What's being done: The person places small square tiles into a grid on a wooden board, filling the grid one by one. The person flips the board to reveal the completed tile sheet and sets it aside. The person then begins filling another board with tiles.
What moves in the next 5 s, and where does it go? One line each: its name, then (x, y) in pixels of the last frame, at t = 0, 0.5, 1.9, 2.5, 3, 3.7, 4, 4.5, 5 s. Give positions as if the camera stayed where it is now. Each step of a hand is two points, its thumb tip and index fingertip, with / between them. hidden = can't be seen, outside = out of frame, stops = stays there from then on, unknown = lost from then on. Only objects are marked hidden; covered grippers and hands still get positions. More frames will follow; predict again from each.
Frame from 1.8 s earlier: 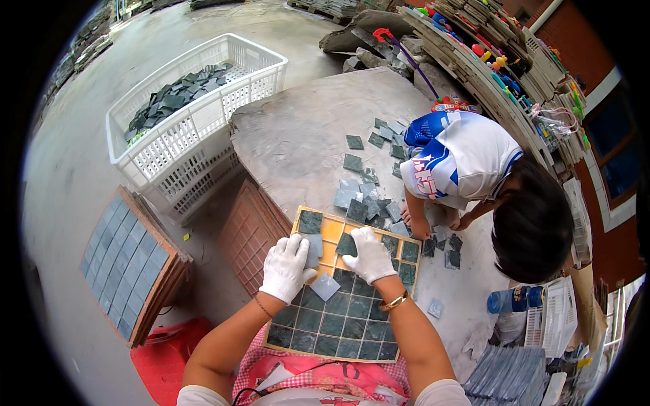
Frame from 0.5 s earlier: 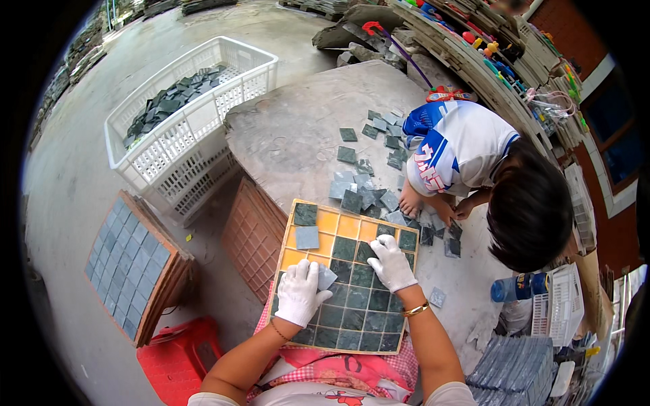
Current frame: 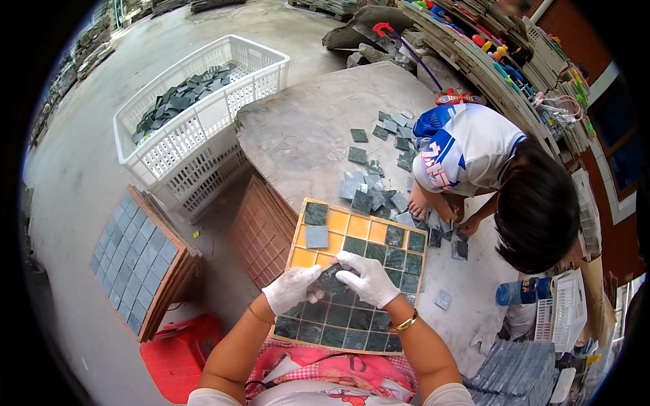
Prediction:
gray-green square tile: (331, 278) (382, 222) (377, 229) stops
gray-green square tile: (317, 236) (317, 236) (317, 236) (317, 236) (317, 236) (305, 254) (305, 256) stops
dark green square tile: (356, 155) (356, 155) (356, 155) (356, 155) (356, 155) (356, 155) (356, 155) (357, 156) (316, 230)
left hand: (319, 271)/(327, 279) (305, 274)/(307, 268) (302, 282)/(305, 277) (304, 283)/(307, 277) (312, 285)/(313, 278) (282, 276)/(281, 267) (317, 283)/(309, 253) (328, 284)/(319, 256) (309, 273)/(292, 239)
right hand: (340, 274)/(336, 258) (387, 217)/(389, 211) (351, 256)/(364, 232) (388, 246)/(410, 218) (320, 245)/(325, 227) (310, 244)/(314, 240) (317, 249)/(318, 238) (358, 168)/(365, 150) (324, 243)/(323, 216)

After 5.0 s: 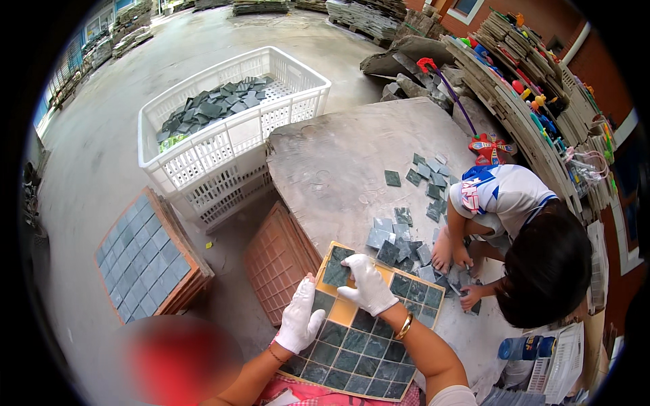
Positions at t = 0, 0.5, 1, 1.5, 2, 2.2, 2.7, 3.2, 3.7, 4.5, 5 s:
white-veined green square tile: (403, 216) (404, 215) (385, 228) (358, 267) stops
dark green square tile: (388, 254) (388, 254) (388, 254) (388, 254) (389, 249) (403, 240) (395, 245) (386, 251) (373, 266) (351, 289) (351, 289)
gray-green square tile: hidden hidden hidden hidden hidden hidden hidden hidden hidden (378, 220) (389, 264)
left hand: (323, 313)/(312, 278) (344, 298)/(343, 268) (329, 278)/(328, 255) (339, 280)/(342, 256) (355, 274)/(358, 249) (355, 277)/(356, 250) (367, 272)/(361, 240) (356, 262)/(362, 238) (344, 299)/(350, 271) (349, 292)/(345, 265) (350, 265)/(348, 243)
right hand: (342, 286)/(346, 259) (400, 224)/(407, 216) (383, 239)/(394, 222) (361, 276)/(366, 258) (387, 262)/(398, 242) (395, 249)/(411, 230) (378, 234)/(379, 223) (395, 248)/(391, 240) (348, 301)/(347, 293) (375, 224)/(388, 217) (391, 261)/(397, 254)

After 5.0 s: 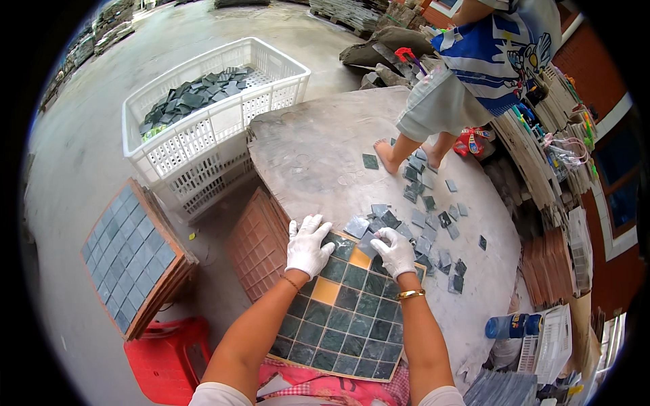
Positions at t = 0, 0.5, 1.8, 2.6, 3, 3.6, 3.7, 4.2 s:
gray-green square tile: (369, 244) (360, 251) hidden (359, 253) stops
left hand: (330, 246)/(327, 224) (305, 270)/(293, 249) (308, 270)/(297, 251) (318, 266)/(312, 237) (321, 261)/(315, 233) (325, 268)/(321, 238) stops
right hand: (370, 241)/(376, 234) (364, 257)/(367, 243) (327, 224)/(327, 217) (363, 229)/(362, 221) (358, 262)/(363, 245) (356, 265)/(362, 256) (357, 271)/(360, 262) (353, 266)/(357, 255)

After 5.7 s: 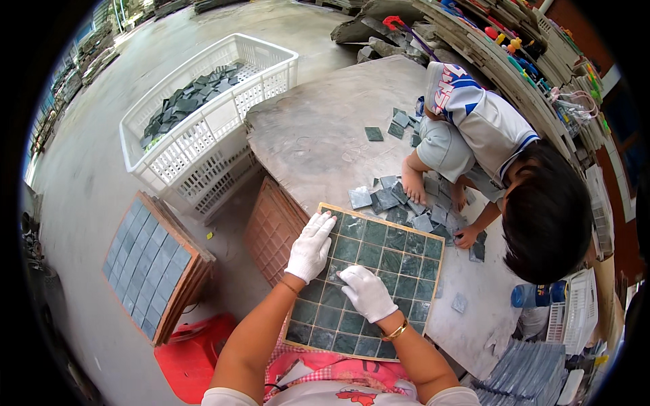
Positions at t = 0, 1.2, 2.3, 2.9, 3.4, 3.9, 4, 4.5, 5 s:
dark gray square tile: (363, 278) (363, 278) (363, 278) (360, 279) (382, 293) (234, 153) hidden hidden hidden
left hand: (330, 241)/(333, 218) (341, 299)/(339, 269) (361, 287)/(364, 256) (339, 257)/(344, 233) (368, 267)/(369, 243) (239, 171)/(236, 163) (168, 107)/(190, 115) (224, 282)/(236, 277) (244, 296)/(251, 290)
right hand: (342, 287)/(342, 270) (393, 257)/(420, 237) (381, 286)/(381, 277) (357, 282)/(365, 269) (387, 295)/(391, 288) (394, 302)/(395, 291) (398, 301)/(399, 290) (466, 252)/(472, 253) (470, 242)/(476, 236)

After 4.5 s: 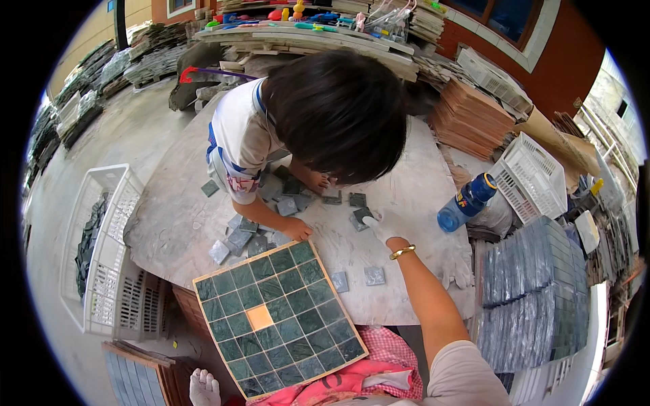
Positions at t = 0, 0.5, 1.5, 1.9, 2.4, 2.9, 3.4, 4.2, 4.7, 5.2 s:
dark green square tile: hidden hidden hidden hidden (347, 248) (280, 335) (264, 341) (259, 315) stops
left hand: (192, 373)/(199, 365) (210, 376)/(214, 368) (225, 386)/(226, 383) (225, 384)/(226, 380) (225, 376)/(224, 369) (303, 336)/(282, 319) (261, 337)/(265, 328) (219, 364)/(216, 355) (218, 361)/(215, 353) (279, 366)/(250, 347)
right hand: (365, 221)/(375, 216) (361, 210)/(365, 200) (324, 197)/(329, 181) (335, 205)/(338, 183) (358, 258)/(357, 227) (300, 347)/(288, 321) (280, 350)/(267, 327) (270, 315)/(258, 283) (284, 397)/(257, 373) (332, 333)/(326, 320)

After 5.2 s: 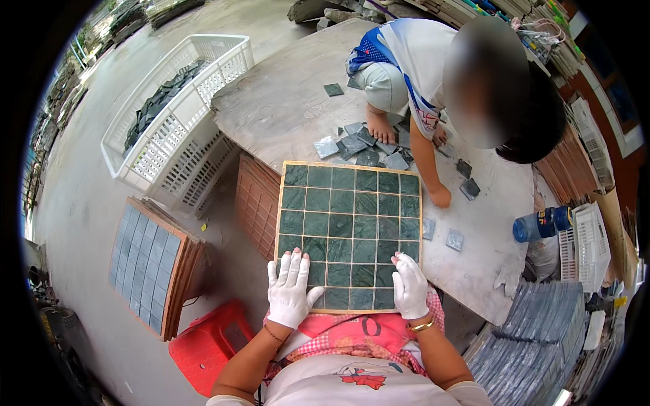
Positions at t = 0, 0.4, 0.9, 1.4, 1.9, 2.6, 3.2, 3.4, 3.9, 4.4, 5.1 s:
dark green square tile: (388, 227) (388, 227) (387, 226) (387, 225) (424, 197) (397, 226) (404, 228) (403, 228) (401, 228) (383, 233) (385, 230)
right hand: (391, 276)/(395, 260) (373, 234)/(385, 204) (374, 228)/(384, 208) (378, 238)/(385, 217) (420, 204)/(420, 196) (394, 240)/(400, 214) (398, 245)/(412, 225) (398, 244)/(411, 225) (395, 245)/(410, 223) (386, 247)/(390, 229) (384, 246)/(396, 211)

